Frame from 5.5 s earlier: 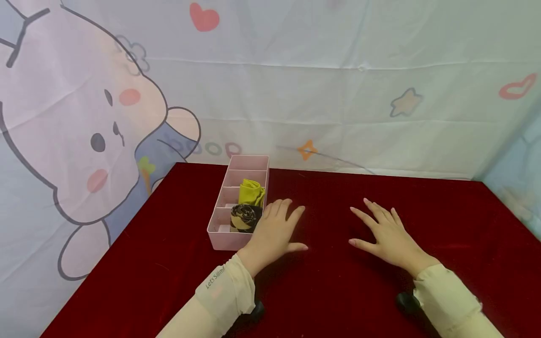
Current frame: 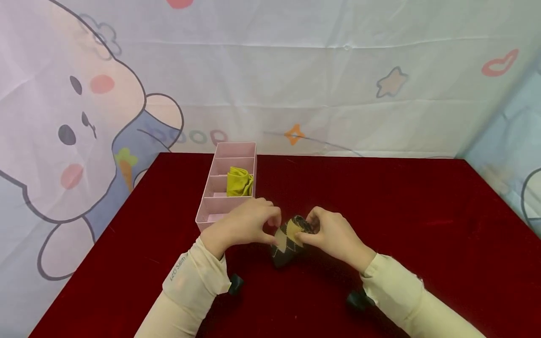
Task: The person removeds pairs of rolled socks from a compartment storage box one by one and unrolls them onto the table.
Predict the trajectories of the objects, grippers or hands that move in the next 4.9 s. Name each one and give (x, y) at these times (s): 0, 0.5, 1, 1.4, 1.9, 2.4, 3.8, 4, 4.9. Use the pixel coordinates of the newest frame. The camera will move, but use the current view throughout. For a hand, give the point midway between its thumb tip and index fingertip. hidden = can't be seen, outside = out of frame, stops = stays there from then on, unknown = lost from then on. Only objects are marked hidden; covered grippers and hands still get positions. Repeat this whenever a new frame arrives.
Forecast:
brown argyle sock: (291, 238) (302, 240) (308, 238) (304, 238) (306, 233) (308, 233) (302, 227) (301, 225) (299, 223)
brown argyle sock: (291, 238) (302, 240) (308, 238) (304, 238) (306, 233) (308, 233) (302, 227) (301, 225) hidden
left hand: (275, 232) (284, 248) (293, 247) (292, 236) (291, 228) (294, 224) (294, 233) (295, 237) (296, 238)
right hand: (299, 227) (308, 231) (312, 225) (306, 227) (303, 230) (302, 226) (303, 217) (303, 214) (299, 212)

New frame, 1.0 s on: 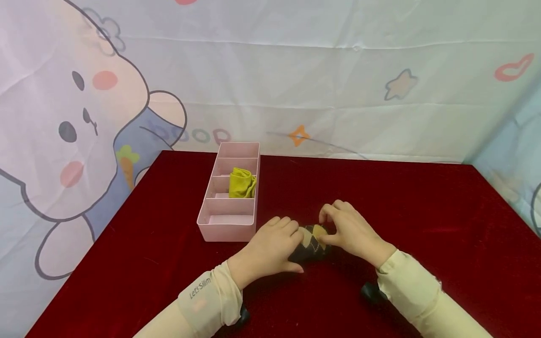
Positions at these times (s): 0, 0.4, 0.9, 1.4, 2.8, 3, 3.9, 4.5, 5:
brown argyle sock: (311, 242) (307, 242) (309, 237) (311, 237) (305, 231) (304, 229) (303, 227) stops
brown argyle sock: (311, 242) (307, 242) (309, 237) (311, 237) (305, 231) (304, 229) hidden hidden hidden
left hand: (296, 251) (295, 239) (294, 232) (298, 228) (297, 237) (298, 240) stops
right hand: (316, 229) (309, 231) (306, 233) (305, 230) (307, 220) (307, 218) (303, 215) (301, 209) (298, 199)

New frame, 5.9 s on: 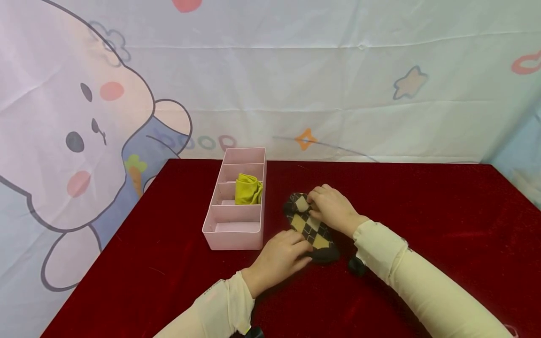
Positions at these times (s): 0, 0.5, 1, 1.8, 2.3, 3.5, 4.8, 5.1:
brown argyle sock: (309, 228) (310, 227) (310, 225) (309, 223) (309, 223) (309, 222) (308, 217) (308, 217)
right hand: (305, 205) (306, 203) (307, 194) (307, 189) (306, 189) (311, 185) (311, 174) (310, 172)

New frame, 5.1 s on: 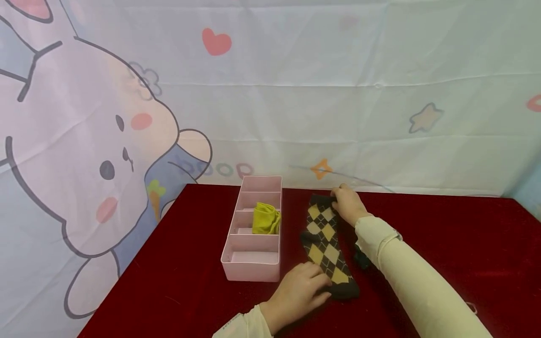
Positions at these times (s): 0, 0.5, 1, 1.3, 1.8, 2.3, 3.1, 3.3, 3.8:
brown argyle sock: (325, 245) (324, 244) (324, 245) (324, 244) (324, 243) (324, 243) (331, 240) (335, 238) (345, 239)
left hand: (325, 283) (325, 282) (325, 281) (324, 280) (323, 277) (323, 275) (330, 271) (336, 272) (350, 272)
right hand: (326, 198) (327, 198) (327, 201) (326, 200) (323, 200) (325, 197) (334, 190) (337, 189) (342, 190)

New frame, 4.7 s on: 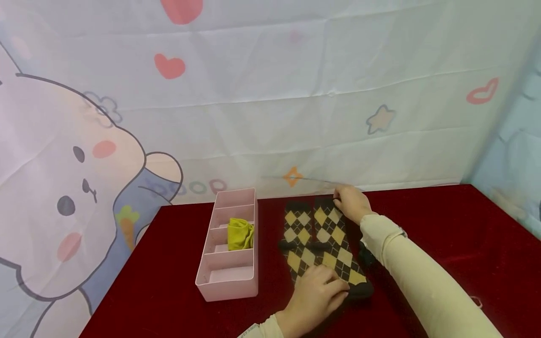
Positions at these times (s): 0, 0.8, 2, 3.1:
left hand: (341, 282) (339, 289) (335, 285) (288, 256)
right hand: (329, 198) (330, 205) (329, 203) (306, 203)

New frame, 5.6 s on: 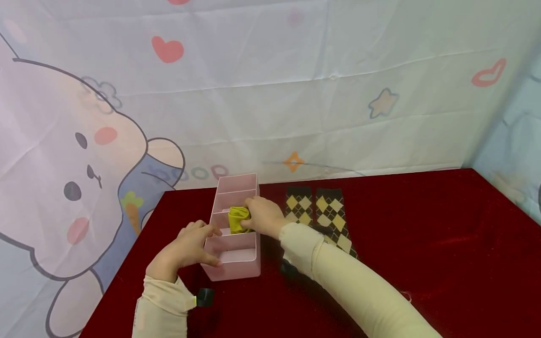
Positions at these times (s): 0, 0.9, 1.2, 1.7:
rolled yellow socks: (239, 219) (240, 214) (240, 211) (244, 206)
left hand: (224, 245) (224, 245) (227, 238) (232, 226)
right hand: (244, 214) (244, 206) (245, 203) (249, 199)

